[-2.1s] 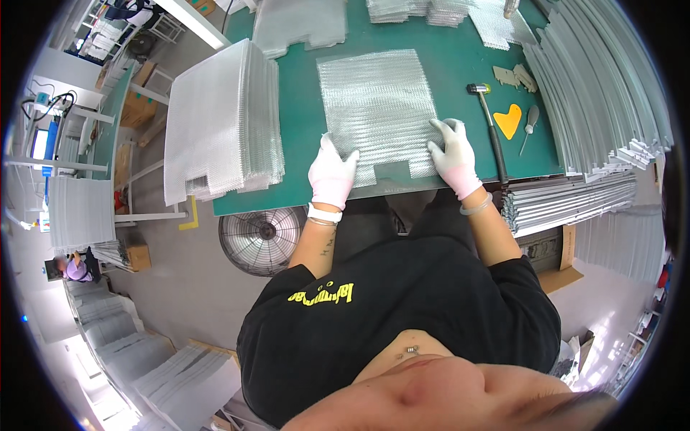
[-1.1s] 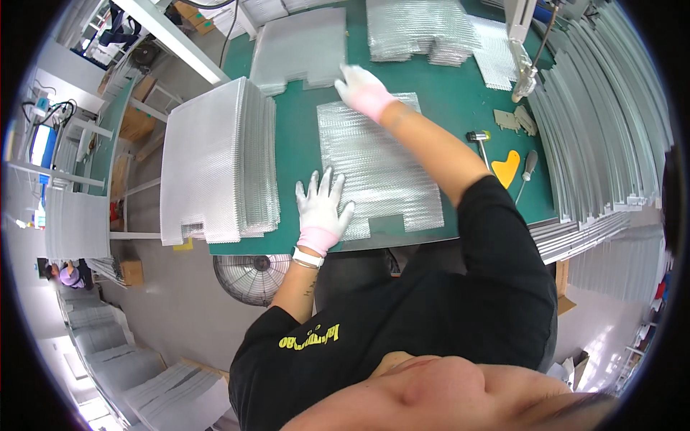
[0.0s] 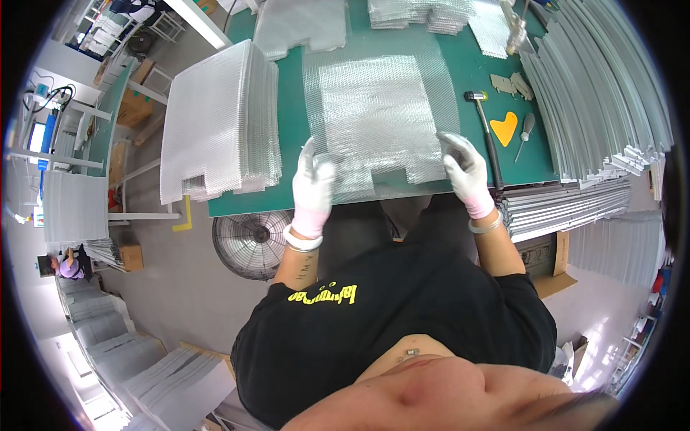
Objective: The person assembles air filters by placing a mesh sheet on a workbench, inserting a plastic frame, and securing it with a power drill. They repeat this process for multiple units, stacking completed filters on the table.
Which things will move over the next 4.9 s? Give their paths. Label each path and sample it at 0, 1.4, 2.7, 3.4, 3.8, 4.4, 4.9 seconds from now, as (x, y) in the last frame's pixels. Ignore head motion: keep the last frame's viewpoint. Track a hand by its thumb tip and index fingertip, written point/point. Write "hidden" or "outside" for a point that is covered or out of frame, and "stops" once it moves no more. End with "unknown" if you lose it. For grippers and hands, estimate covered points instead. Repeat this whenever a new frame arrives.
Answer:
shiny metal mesh sheet: hidden hidden hidden hidden outside (397, 77) (374, 105)
left hand: (333, 159)/(314, 137) (347, 163)/(339, 134) unknown
right hand: (444, 157)/(442, 135) (483, 50)/(490, 51) (486, 34)/(501, 39) (483, 8)/(508, 5) outside (403, 175)/(429, 140) (438, 155)/(451, 115)

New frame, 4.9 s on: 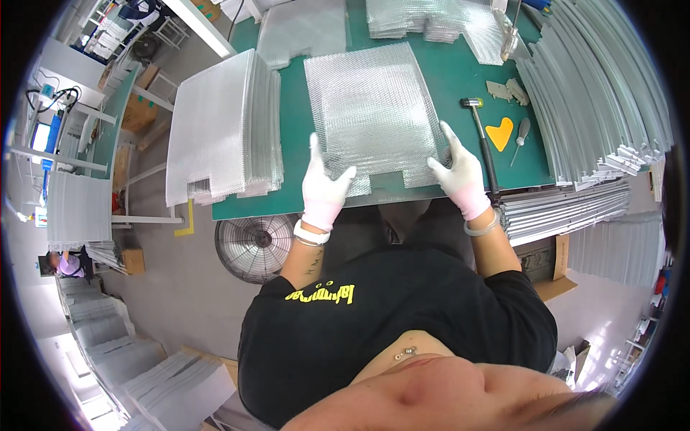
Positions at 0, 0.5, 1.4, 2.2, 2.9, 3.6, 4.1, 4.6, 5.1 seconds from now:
notched metal mesh panel: (375, 129) (376, 126) (381, 147) (381, 147) (379, 151) (376, 150) (379, 149) (387, 163) (391, 159)
shiny metal mesh sheet: (372, 113) (376, 126) hidden hidden hidden hidden hidden hidden hidden
gray-green plastic latch: (498, 91) (498, 91) (496, 90) (381, 225) (392, 220) (387, 220) (395, 213) (429, 216) (418, 212)
left hand: (351, 168)/(315, 135) (355, 171)/(332, 143) (359, 216)/(351, 189) (358, 211)/(371, 214) (368, 212)/(375, 210) (378, 215)/(388, 214) (398, 181)/(404, 150) (421, 202)/(427, 172) (406, 197)/(420, 171)
right hand: (433, 161)/(445, 122) (425, 166)/(431, 145) (499, 91)/(496, 80) (385, 226)/(387, 223) (397, 216)/(393, 216) (412, 203)/(407, 210) (404, 205)/(393, 210) (433, 203)/(425, 202) (413, 212)/(401, 216)

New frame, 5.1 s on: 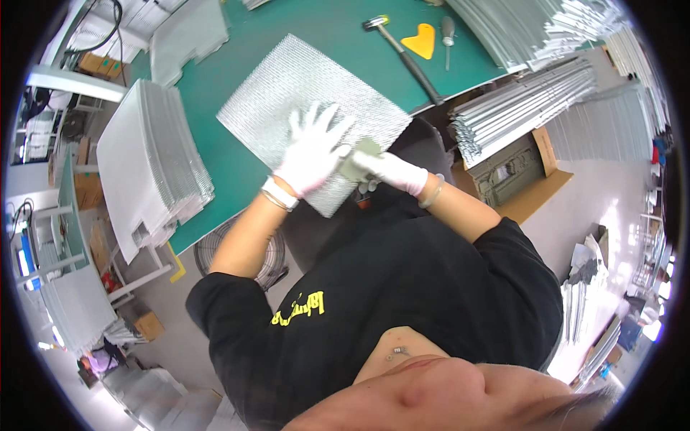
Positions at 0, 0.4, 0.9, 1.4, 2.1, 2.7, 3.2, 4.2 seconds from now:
notched metal mesh panel: (310, 116) (289, 97) (289, 97) (289, 97) (303, 108) (275, 70) (274, 72) (275, 82)
gray-green plastic latch: (360, 159) (318, 136) (318, 136) (318, 136) (314, 168) (290, 111) (288, 112) (296, 116)
aluminum frame strip: hidden (514, 98) (406, 152) (367, 239) (396, 157) (381, 121) (383, 128) (393, 136)
left hand: (346, 148)/(349, 116) (367, 179)/(381, 161) (364, 170)/(379, 142) (197, 229)/(247, 216) (361, 155)/(372, 139) (341, 80)/(349, 72) (341, 81)/(346, 76) (241, 152)/(243, 135)
right hand: (359, 161)/(352, 171) (470, 117)/(466, 113) (372, 220)/(373, 212) (591, 91)/(579, 82) (378, 136)/(369, 123) (385, 129)/(373, 105) (389, 139)/(377, 114) (339, 75)/(336, 77)

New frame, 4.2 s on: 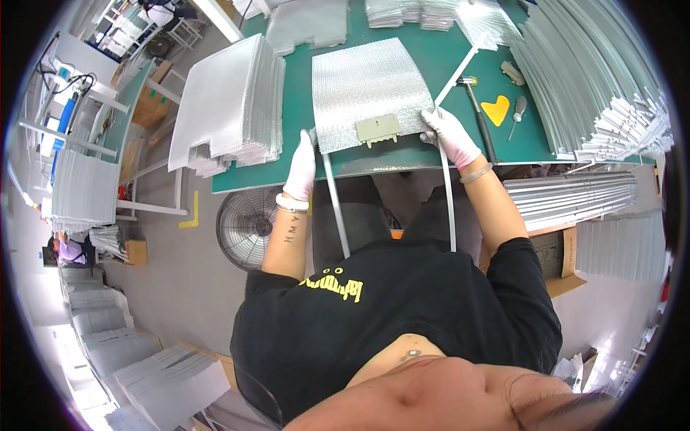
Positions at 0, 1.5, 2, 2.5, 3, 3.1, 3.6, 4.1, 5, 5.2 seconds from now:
notched metal mesh panel: (370, 95) outside outside (356, 21) (353, 38) (356, 40) (357, 54) (367, 46) (366, 54) (369, 78)
gray-green plastic latch: (377, 128) (361, 45) (361, 63) (372, 105) (371, 109) (373, 114) (373, 122) (370, 114) (372, 116) (373, 127)
aluminum frame strip: (446, 178) (377, 140) (379, 141) (378, 140) (371, 136) (373, 138) (371, 136) (368, 130) (371, 124) (372, 131)
left hand: (321, 135)/(326, 123) (284, 60)/(279, 51) (303, 83)/(294, 68) (312, 107)/(309, 92) (286, 79)/(276, 59) (289, 85)/(280, 64) (301, 101)/(291, 87) (261, 58)/(255, 44) (273, 83)/(269, 75) (293, 98)/(287, 84)
right hand: (423, 111)/(420, 113) (444, 38)/(444, 35) (427, 50)/(422, 30) (433, 74)/(426, 56) (439, 42)/(433, 28) (441, 47)/(435, 33) (440, 66)/(438, 49) (460, 42)/(463, 15) (449, 45)/(447, 35) (439, 65)/(438, 51)

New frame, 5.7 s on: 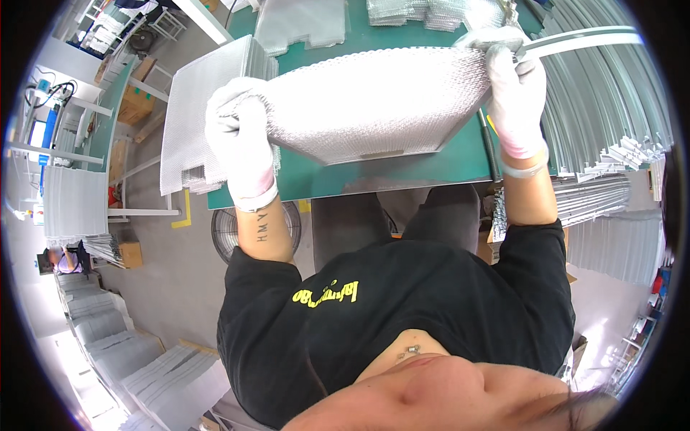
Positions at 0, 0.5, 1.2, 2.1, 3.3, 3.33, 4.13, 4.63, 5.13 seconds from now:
notched metal mesh panel: (375, 103) (402, 226) (406, 233) (409, 214) (387, 121) (389, 119) (363, 121) (355, 118) (372, 94)
gray-green plastic latch: (382, 155) (381, 151) (399, 155) (407, 152) (395, 157) (395, 155) (364, 167) (361, 166) (379, 155)
aluminum frame strip: (382, 159) (379, 145) (415, 146) (427, 146) (372, 75) (372, 73) (332, 72) (326, 69) (372, 94)
left hand: (262, 108)/(250, 84) (324, 294)/(331, 292) (380, 199)/(399, 180) (357, 172)/(390, 155) (300, 123)/(286, 101) (301, 125)/(288, 101) (303, 94)/(243, 93) (276, 97)/(245, 84) (260, 74)/(241, 57)
right hand: (489, 48)/(474, 37) (516, 282)/(505, 245) (513, 287)/(500, 242) (510, 218)/(501, 203) (484, 88)/(461, 54) (482, 88)/(448, 51) (408, 78)/(355, 61) (409, 75)/(351, 59) (513, 103)/(523, 82)

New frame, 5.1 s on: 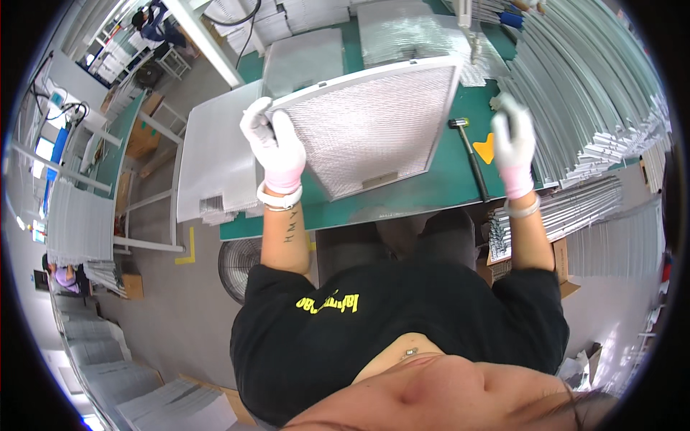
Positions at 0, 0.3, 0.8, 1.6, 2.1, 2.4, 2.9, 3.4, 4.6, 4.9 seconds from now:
notched metal mesh panel: (372, 129) (439, 132) (378, 121) (381, 120) (378, 123) (374, 118) (377, 112) (358, 123) (369, 200) (414, 221)
gray-green plastic latch: (379, 180) (358, 154) (324, 115) (327, 114) (326, 115) (323, 113) (330, 105) (334, 107) (338, 177) (417, 188)
aluminum frame strip: (372, 129) (303, 112) (381, 107) (384, 105) (380, 110) (376, 104) (380, 98) (346, 130) (369, 200) (414, 221)
black-handled mallet: (470, 156) (482, 162) (626, 141) (497, 159) (489, 161) stops
power drill with screw feeder: (471, 22) (471, 22) (471, 22) (471, 22) (487, 41) (486, 38) (487, 35) (481, 47) (507, 63) (500, 76)
left hand: (280, 112)/(266, 96) (451, 109)/(476, 100) (477, 127)/(472, 89) (477, 129)/(476, 94) (478, 132)/(468, 125) (477, 121)/(469, 118) (475, 124)/(474, 119) (472, 133)/(470, 131) (360, 231)/(358, 216) (407, 186)/(400, 177)
right hand: (492, 126)/(498, 107) (479, 173)/(484, 152) (612, 184)/(624, 135) (505, 188)/(501, 161) unknown

